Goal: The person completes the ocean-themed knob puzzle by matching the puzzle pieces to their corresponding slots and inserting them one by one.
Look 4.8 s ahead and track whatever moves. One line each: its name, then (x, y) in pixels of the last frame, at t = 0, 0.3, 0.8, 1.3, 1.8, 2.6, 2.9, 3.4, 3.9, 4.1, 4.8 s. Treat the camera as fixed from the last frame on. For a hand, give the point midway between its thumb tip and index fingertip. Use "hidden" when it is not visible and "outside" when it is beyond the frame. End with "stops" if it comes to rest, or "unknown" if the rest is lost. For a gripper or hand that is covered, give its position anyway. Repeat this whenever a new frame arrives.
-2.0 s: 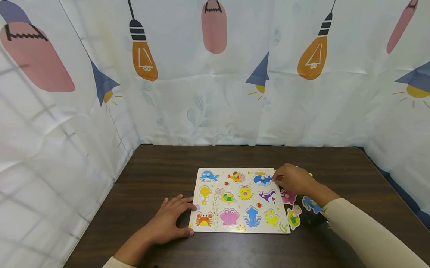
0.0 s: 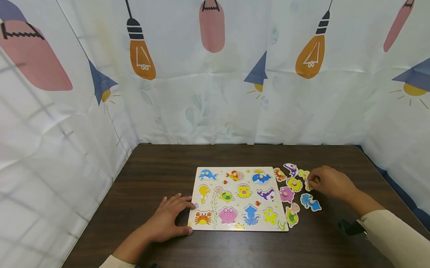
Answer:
yellow seahorse puzzle piece: (309, 185) (304, 184) (294, 184) (282, 184) (272, 185) (259, 189) (256, 189) (248, 191) (241, 192) (239, 192) (231, 193)
right hand: (304, 186) (298, 186) (288, 187) (277, 188) (266, 188) (252, 191) (249, 192) (241, 192) (235, 193) (232, 193) (224, 194)

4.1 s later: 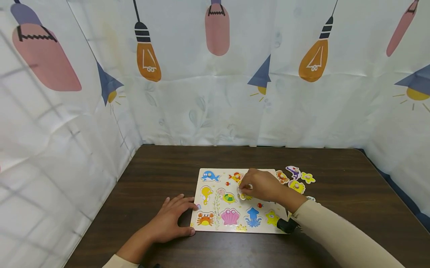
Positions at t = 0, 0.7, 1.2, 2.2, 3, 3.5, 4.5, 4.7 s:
yellow seahorse puzzle piece: (242, 193) (234, 194) (228, 194) (220, 195) (215, 196) (211, 196) (206, 197) (205, 198)
right hand: (235, 194) (226, 195) (220, 195) (212, 197) (206, 196) (202, 197) (196, 200) (196, 199)

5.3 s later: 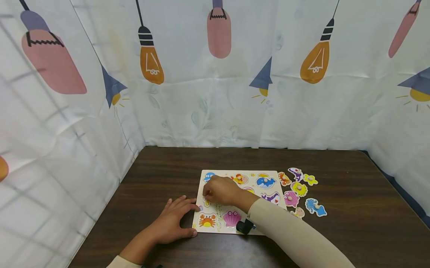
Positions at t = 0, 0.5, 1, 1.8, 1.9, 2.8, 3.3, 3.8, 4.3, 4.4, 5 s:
right hand: (198, 200) (198, 200) (203, 199) (229, 199) (232, 199) (258, 199) (273, 205) (283, 210) (291, 218) (292, 221) (293, 222)

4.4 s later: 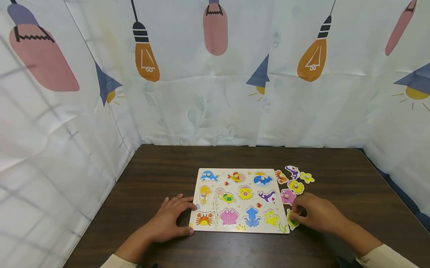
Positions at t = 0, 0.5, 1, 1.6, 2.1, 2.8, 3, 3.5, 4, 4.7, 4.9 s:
green turtle puzzle piece: (293, 219) (293, 219) (291, 209) (282, 203) (272, 202) (262, 202) (259, 202) (251, 202) (244, 200) (239, 199) (237, 199)
right hand: (288, 219) (289, 221) (290, 214) (279, 209) (268, 207) (257, 206) (255, 206) (247, 205) (239, 205) (233, 204) (231, 203)

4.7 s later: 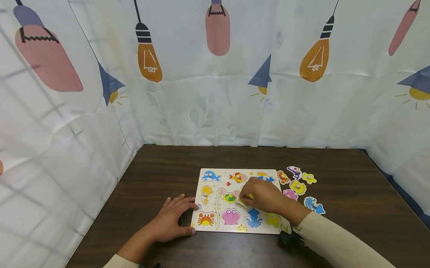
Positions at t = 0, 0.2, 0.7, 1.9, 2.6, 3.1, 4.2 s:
green turtle puzzle piece: (241, 199) (239, 199) (234, 198) (227, 197) stops
right hand: (235, 204) (233, 204) (228, 202) (220, 200) (219, 200) (221, 201) (248, 203)

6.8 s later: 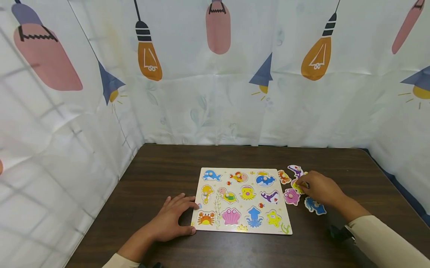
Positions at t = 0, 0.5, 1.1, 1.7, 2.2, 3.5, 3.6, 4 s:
yellow octopus puzzle piece: (298, 187) (298, 185) (288, 189) (280, 191) (273, 191) (258, 192) (256, 192) (253, 192)
right hand: (294, 191) (293, 189) (282, 193) (274, 195) (267, 195) (252, 196) (250, 196) (247, 196)

